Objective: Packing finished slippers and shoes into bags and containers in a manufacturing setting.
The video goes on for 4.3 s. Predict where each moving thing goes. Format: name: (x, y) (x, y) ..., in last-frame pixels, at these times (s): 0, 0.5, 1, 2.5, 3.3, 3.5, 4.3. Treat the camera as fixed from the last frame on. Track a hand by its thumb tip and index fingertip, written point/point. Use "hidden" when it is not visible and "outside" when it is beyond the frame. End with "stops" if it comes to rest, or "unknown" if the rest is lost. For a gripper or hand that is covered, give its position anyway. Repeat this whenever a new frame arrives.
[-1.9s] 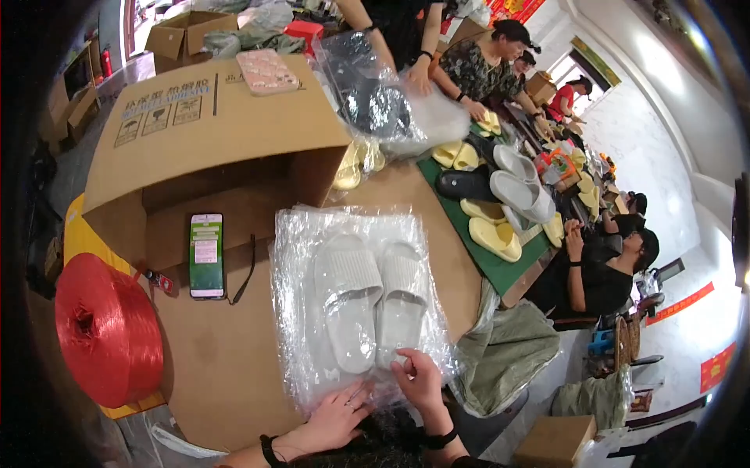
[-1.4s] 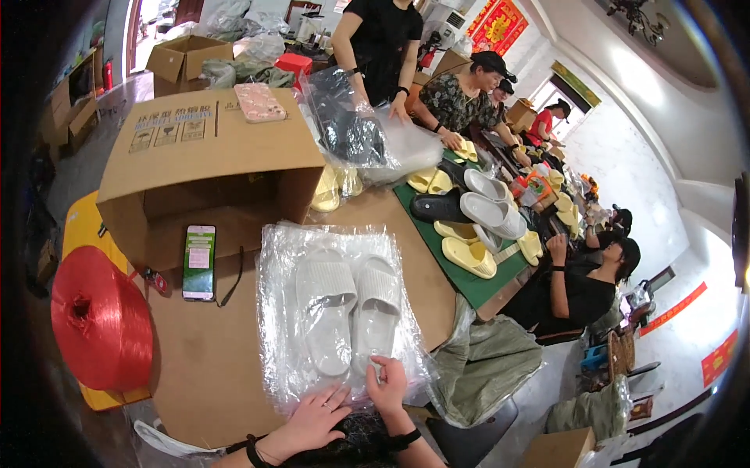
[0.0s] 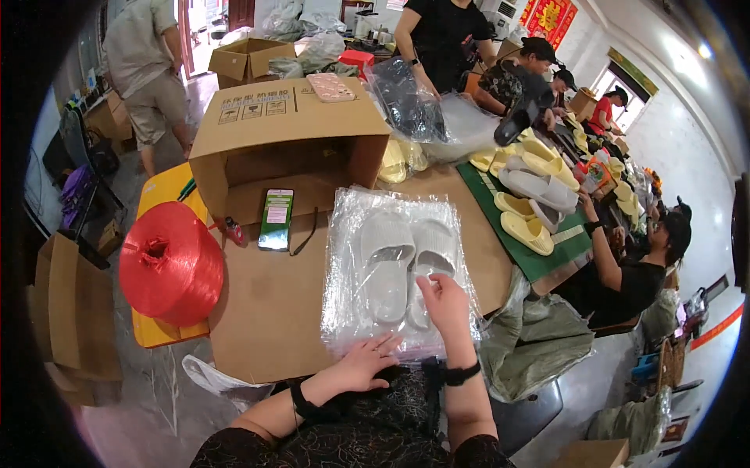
bagged pair of grey slippers: (408, 269) (409, 265) (427, 257) (410, 273) (398, 260) (409, 261) (503, 345)
left hand: (386, 385)/(396, 363) (383, 395)/(392, 374) (364, 370)/(367, 364) (366, 351)/(360, 305) (358, 346)/(361, 314) (362, 346)/(362, 309) (359, 347)/(359, 317)
right hand: (422, 279)/(434, 280) (405, 278)/(422, 272) (537, 361)/(543, 346) (424, 277)/(428, 278) (393, 250)/(401, 253) (407, 254)/(411, 258) (505, 352)/(503, 348)

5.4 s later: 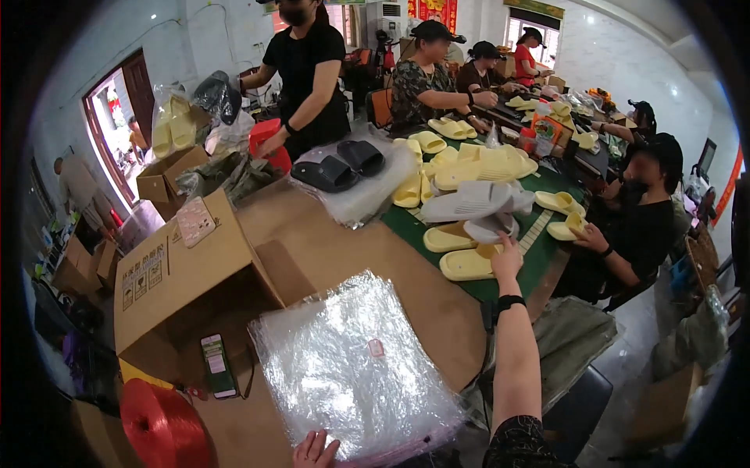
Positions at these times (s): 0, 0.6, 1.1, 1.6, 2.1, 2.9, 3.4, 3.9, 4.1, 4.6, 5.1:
grey slipper, left foot: (459, 206) (459, 206) (424, 195) (447, 248) (446, 270) (322, 418) (343, 411) (343, 411) (343, 411) (342, 411) (369, 414)
grey slipper, right foot: (498, 197) (498, 197) (466, 205) (478, 234) (469, 220) (461, 296) (407, 360) (406, 347) (395, 325) (386, 343) (422, 335)
grey ribbed slipper: (490, 228) (435, 265) (452, 308) stops
pair of yellow slippers: (465, 252) (408, 294) (381, 324) stops
left hand: outside/(336, 443) (354, 459)/(341, 434) (354, 461)/(340, 437) (357, 455)/(344, 431) (355, 455)/(341, 430) (356, 455)/(340, 431) (360, 454)/(344, 428) (358, 456)/(342, 431) (350, 452)/(332, 433) (347, 456)/(337, 434) (351, 452)/(336, 431)
right hand: (497, 255)/(502, 234) (430, 270)/(452, 245) (431, 205)/(439, 191) (487, 213)/(494, 205) (454, 260)/(474, 255) (385, 265)/(395, 258) (372, 359)/(372, 350) (399, 403)/(415, 386) (400, 378)/(408, 367) (361, 384)/(377, 364) (402, 386)/(409, 381)

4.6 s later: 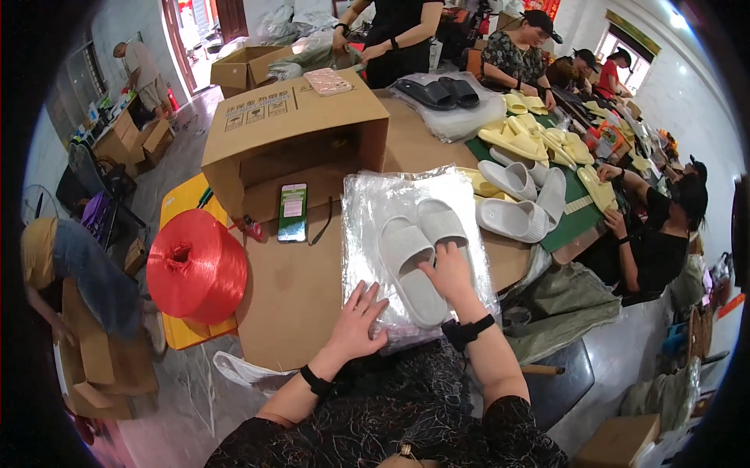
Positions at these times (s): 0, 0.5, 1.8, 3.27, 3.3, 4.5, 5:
grey slipper, left foot: (411, 269) (444, 265) (466, 311) (456, 359) (451, 360) (441, 369) (432, 366)
grey slipper, right foot: (445, 239) (483, 237) (502, 287) (491, 313) (486, 315) (483, 336) (467, 311)
stack of clear plastic bags: (414, 255) (414, 255) (420, 251) (383, 262) stops
clear plastic bag: hidden hidden (420, 252) (387, 259) (388, 260) (397, 265) (415, 277)
left hand: (385, 330)/(386, 303) (389, 327)/(384, 302) (392, 276)/(370, 245) (407, 297)/(406, 288) (407, 296)/(406, 287) (413, 294)/(414, 291) (435, 326)/(440, 318)
right hand: (420, 262)/(438, 249) (459, 268)/(466, 265) (484, 312)/(490, 317) (478, 353)/(481, 338) (471, 357)/(474, 342) (469, 372)/(471, 358) (449, 348)/(455, 338)

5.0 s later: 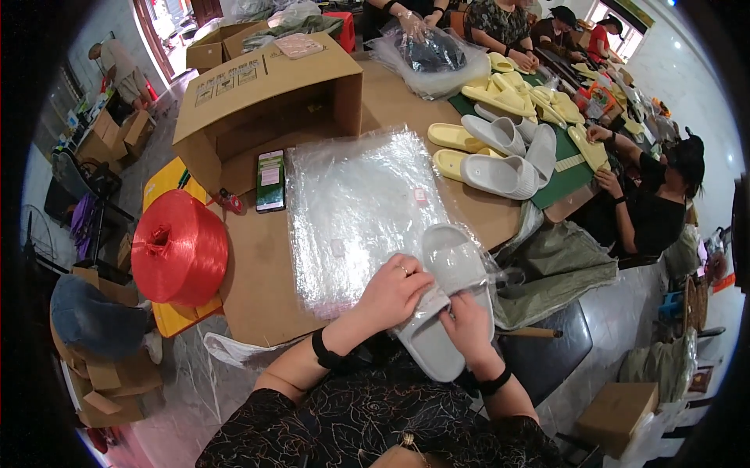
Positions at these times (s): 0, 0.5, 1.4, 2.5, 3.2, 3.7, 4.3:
grey slipper, left foot: (424, 331) (395, 226) (386, 227) (527, 260) (524, 277) stops
grey slipper, right foot: (458, 271) (440, 208) (431, 211) (528, 290) hidden hidden hidden
clear plastic bag: (398, 235) (422, 237) (408, 224) (520, 273) (522, 280) stops
black padded chair: (548, 349) (548, 349) (548, 349) (548, 349) (546, 349) (543, 357) (556, 386)
left hand: (424, 287)/(429, 279) (433, 322)/(439, 316) (359, 273)/(354, 248) (356, 272)/(348, 243) (338, 271)/(334, 247) (340, 270)/(337, 247) (342, 267)/(340, 244)
right hand: (441, 312)/(447, 301) (413, 226)/(423, 223) (407, 253)/(442, 226) (534, 297)/(519, 299) (528, 389)/(515, 385) (515, 406)/(504, 394) (472, 413)/(464, 416)

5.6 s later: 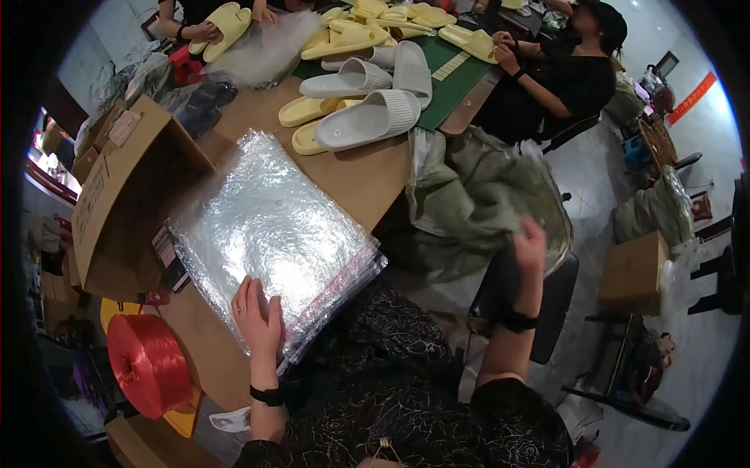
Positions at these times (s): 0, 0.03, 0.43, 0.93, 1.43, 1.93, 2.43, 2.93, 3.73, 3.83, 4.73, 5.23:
green woven sack: (483, 205) (484, 205) (480, 224) (475, 226) (487, 230) (487, 208) (476, 209) (480, 203) (477, 202) (467, 206) (483, 204) (518, 239)
left hand: (273, 300)/(257, 282) (273, 300)/(257, 282) (271, 311)/(254, 283) (284, 325)/(282, 300) (451, 311)/(463, 300) (433, 308)/(440, 296) (425, 295)/(439, 280) (427, 289)/(438, 269) (430, 266)/(440, 248) (416, 268)/(424, 250) (437, 288)/(453, 265) (498, 337)/(517, 322)
right hand: (519, 234)/(519, 222) (504, 246)/(503, 235) (485, 305)/(493, 282) (589, 294)/(597, 282) (555, 246)/(550, 248) (579, 178)/(574, 182) (565, 199)/(558, 202) (563, 184)/(571, 187) (560, 197)/(562, 203) (556, 196)/(558, 204) (500, 269)/(495, 259) (559, 305)/(547, 295)

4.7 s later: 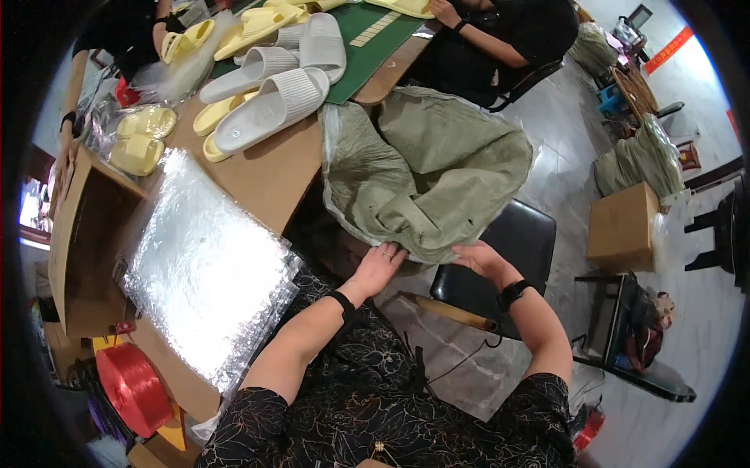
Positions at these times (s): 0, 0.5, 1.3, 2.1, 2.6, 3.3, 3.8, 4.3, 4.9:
grey ribbed slipper: (272, 110) (272, 110) (272, 110) (272, 110) (272, 110) (272, 110) (298, 100) (302, 97) (177, 246)
grey ribbed slipper: (322, 46) (322, 46) (322, 46) (322, 46) (322, 46) (322, 46) (322, 46) (292, 51) (167, 189)
green woven sack: (424, 175) (449, 219) (450, 213) (435, 215) (423, 189) (345, 208) (240, 301) stops
left hand: (391, 273)/(403, 246) (448, 332)/(468, 315) (463, 340)/(494, 327) (436, 343)/(454, 325) (414, 323)/(431, 295) (382, 340)/(394, 295) (240, 307)/(214, 277) (239, 313)/(213, 288) (231, 312)/(207, 286)
right hand: (455, 246)/(452, 234) (523, 289)/(510, 275) (501, 323)/(497, 314) (471, 303)/(450, 297) (465, 244)/(451, 241) (408, 241)/(409, 219) (281, 103)/(298, 103) (313, 50)/(305, 64) (178, 168)/(196, 187)

